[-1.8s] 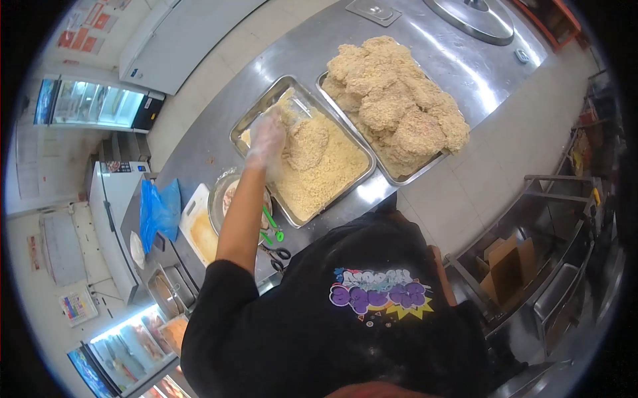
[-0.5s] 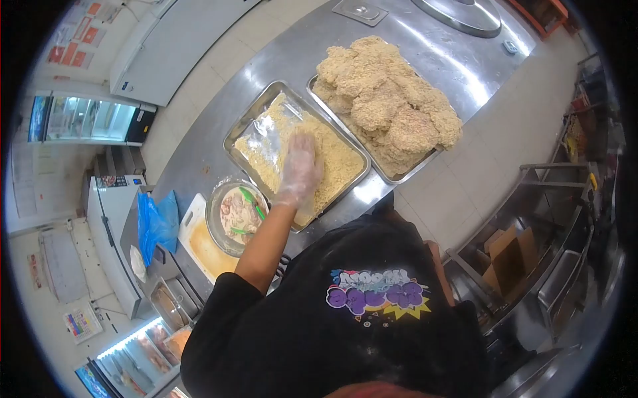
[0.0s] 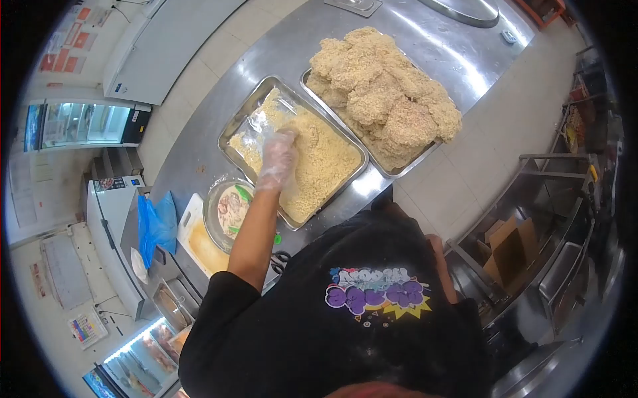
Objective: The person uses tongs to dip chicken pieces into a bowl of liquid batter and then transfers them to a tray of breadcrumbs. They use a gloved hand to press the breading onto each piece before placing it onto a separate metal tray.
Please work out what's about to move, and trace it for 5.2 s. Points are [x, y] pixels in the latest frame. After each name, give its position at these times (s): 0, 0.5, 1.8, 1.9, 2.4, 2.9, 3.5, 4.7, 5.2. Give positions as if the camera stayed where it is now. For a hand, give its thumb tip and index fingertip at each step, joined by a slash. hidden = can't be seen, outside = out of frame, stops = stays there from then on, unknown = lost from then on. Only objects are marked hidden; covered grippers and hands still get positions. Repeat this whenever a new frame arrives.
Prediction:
green-tipped metal tongs: [244, 200] [244, 200] [244, 200] [244, 200] [244, 200] [244, 200] [244, 200] [244, 200] [214, 245]
chicken piece: [301, 137] [298, 135] [267, 150] [266, 148] [271, 124] [332, 33] [337, 59] hidden hidden
left hand: [295, 139]/[300, 137] [290, 130]/[290, 123] [262, 145]/[265, 137] [261, 143]/[265, 134] [268, 116]/[270, 104] [327, 17]/[327, 21] [324, 54]/[312, 57] [218, 262]/[212, 263] [224, 260]/[210, 257]
right hand: [421, 234]/[421, 237] [418, 235]/[419, 238] [415, 233]/[417, 238] [415, 232]/[417, 235] [416, 243]/[417, 241] [414, 248]/[418, 240] [421, 243]/[424, 239] [332, 210]/[326, 197] [249, 232]/[244, 206]

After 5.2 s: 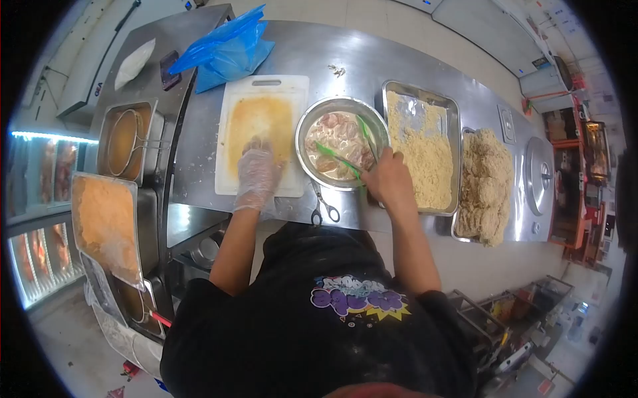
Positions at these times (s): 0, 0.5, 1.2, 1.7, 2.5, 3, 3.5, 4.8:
green-tipped metal tongs: [359, 154] [359, 140] [374, 150] [386, 157] [378, 159] [461, 171] [423, 185] [391, 192]
chicken piece: hidden [338, 133] [335, 141] [360, 141] [348, 143] [420, 145] [422, 178] [422, 178]
left hand: [281, 160]/[265, 141] [276, 162]/[263, 140] [276, 161]/[264, 140] [277, 163]/[266, 151] [279, 160]/[270, 142] [278, 160]/[268, 140] [275, 159]/[267, 139] [405, 127]/[400, 119]
right hand: [366, 173]/[386, 153] [370, 159]/[379, 146] [385, 167]/[387, 159] [403, 177]/[404, 163] [394, 184]/[396, 171] [473, 200]/[477, 182] [428, 213]/[441, 192] [396, 233]/[401, 230]

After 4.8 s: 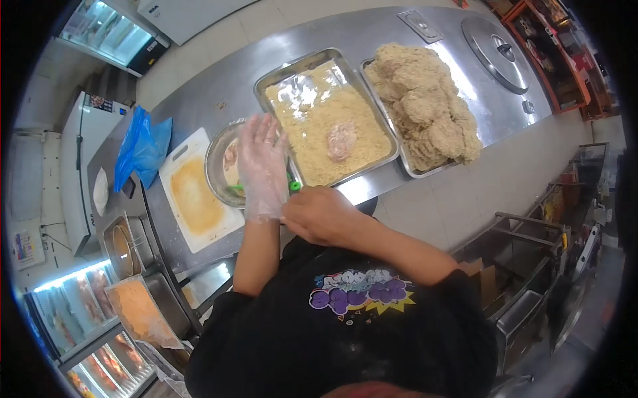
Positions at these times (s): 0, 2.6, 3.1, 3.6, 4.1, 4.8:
chicken piece: [341, 140] [362, 137] [357, 131] [341, 132] [330, 132] [336, 127]
left hand: [236, 129]/[252, 118] [356, 153]/[382, 144] [344, 132]/[354, 126] [335, 129]/[336, 128] [312, 142]/[314, 118] [330, 137]/[323, 111]

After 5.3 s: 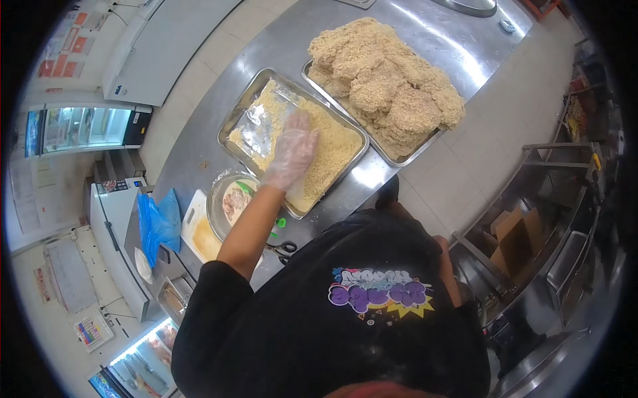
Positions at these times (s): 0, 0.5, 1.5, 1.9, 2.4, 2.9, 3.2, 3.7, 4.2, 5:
chicken piece: [304, 145] [306, 132] [306, 137] [288, 129] [305, 135] [304, 135] [306, 134] [296, 134] [296, 137] [278, 140]
left hand: [321, 137]/[305, 115] [321, 109]/[299, 93] [300, 148]/[289, 141] [297, 143]/[287, 132] [315, 172]/[281, 152] [305, 132]/[297, 117] [311, 158]/[316, 151] [293, 139]/[292, 134] [296, 139]/[288, 138] [277, 135]/[268, 128]
right hand: [425, 241]/[426, 242] [435, 258]/[437, 260] [425, 241]/[427, 241] [424, 237]/[426, 235] [424, 242]/[425, 243] [423, 240]/[425, 241] [423, 245]/[426, 245] [422, 239]/[426, 240] [424, 241]/[427, 244] [421, 235]/[421, 238]

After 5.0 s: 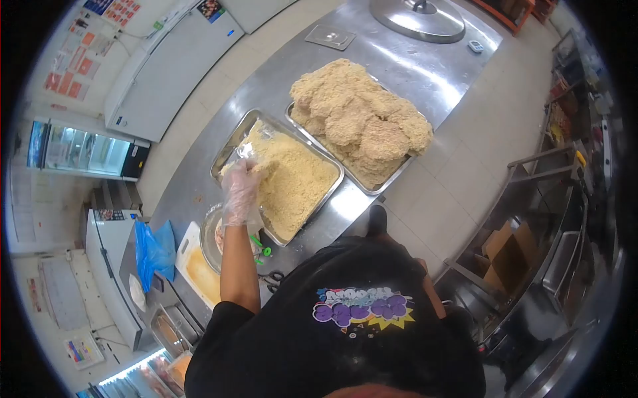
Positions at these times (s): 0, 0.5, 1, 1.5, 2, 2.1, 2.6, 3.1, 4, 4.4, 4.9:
green-tipped metal tongs: [257, 247] [257, 247] [257, 247] [257, 247] [257, 247] [257, 247] [240, 244] [227, 251] [230, 225] [232, 224] [250, 253]
chicken piece: [263, 175] [265, 153] [395, 113] [390, 128] hidden hidden hidden hidden hidden hidden hidden
chicken piece: hidden hidden hidden hidden hidden hidden hidden [217, 267] [226, 248] [230, 240] [241, 249]
left hand: [262, 170]/[254, 164] [268, 152]/[259, 149] [395, 105]/[389, 103] [383, 133]/[377, 125] [247, 202]/[248, 198] [212, 240]/[211, 239] [220, 289]/[214, 288] stops
right hand: [407, 262]/[408, 265] [405, 266]/[408, 267] [405, 265]/[405, 266] [412, 263]/[409, 265] [423, 228]/[430, 230] [406, 228]/[415, 230] [243, 258]/[239, 233] [226, 260]/[219, 248] [228, 238]/[235, 228] [230, 236]/[240, 228] [252, 260]/[250, 251]

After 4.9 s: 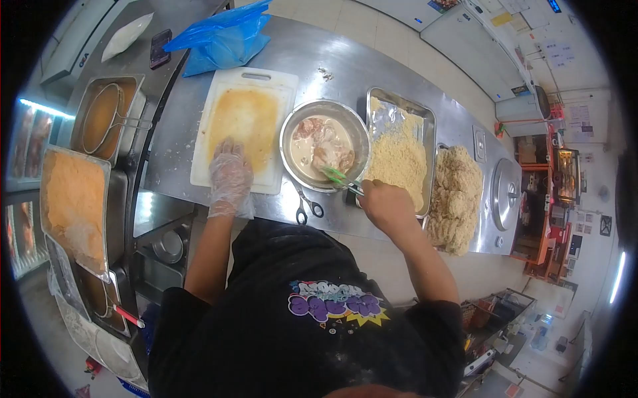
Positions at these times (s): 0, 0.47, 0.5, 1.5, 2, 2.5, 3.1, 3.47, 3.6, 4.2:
green-tipped metal tongs: [349, 185] [432, 177] [437, 178] [338, 166] [352, 192] stops
chicken piece: [326, 162] [374, 154] [380, 154] [397, 182] stops
left hand: [243, 162]/[238, 145] [244, 162]/[239, 145] [244, 162]/[239, 145] [266, 106]/[261, 95] [422, 168]/[427, 165] [420, 138]/[418, 133] [433, 159]/[432, 156] [380, 190]/[403, 160] [375, 196]/[404, 162] [399, 176]/[405, 163]
right hand: [362, 199]/[370, 193] [445, 200]/[450, 196] [450, 202]/[454, 198] [332, 184]/[361, 174] [423, 264]/[424, 262] [355, 315]/[352, 319] [337, 305]/[334, 304] [359, 300]/[355, 299] [355, 301]/[351, 301] [349, 295]/[346, 296]

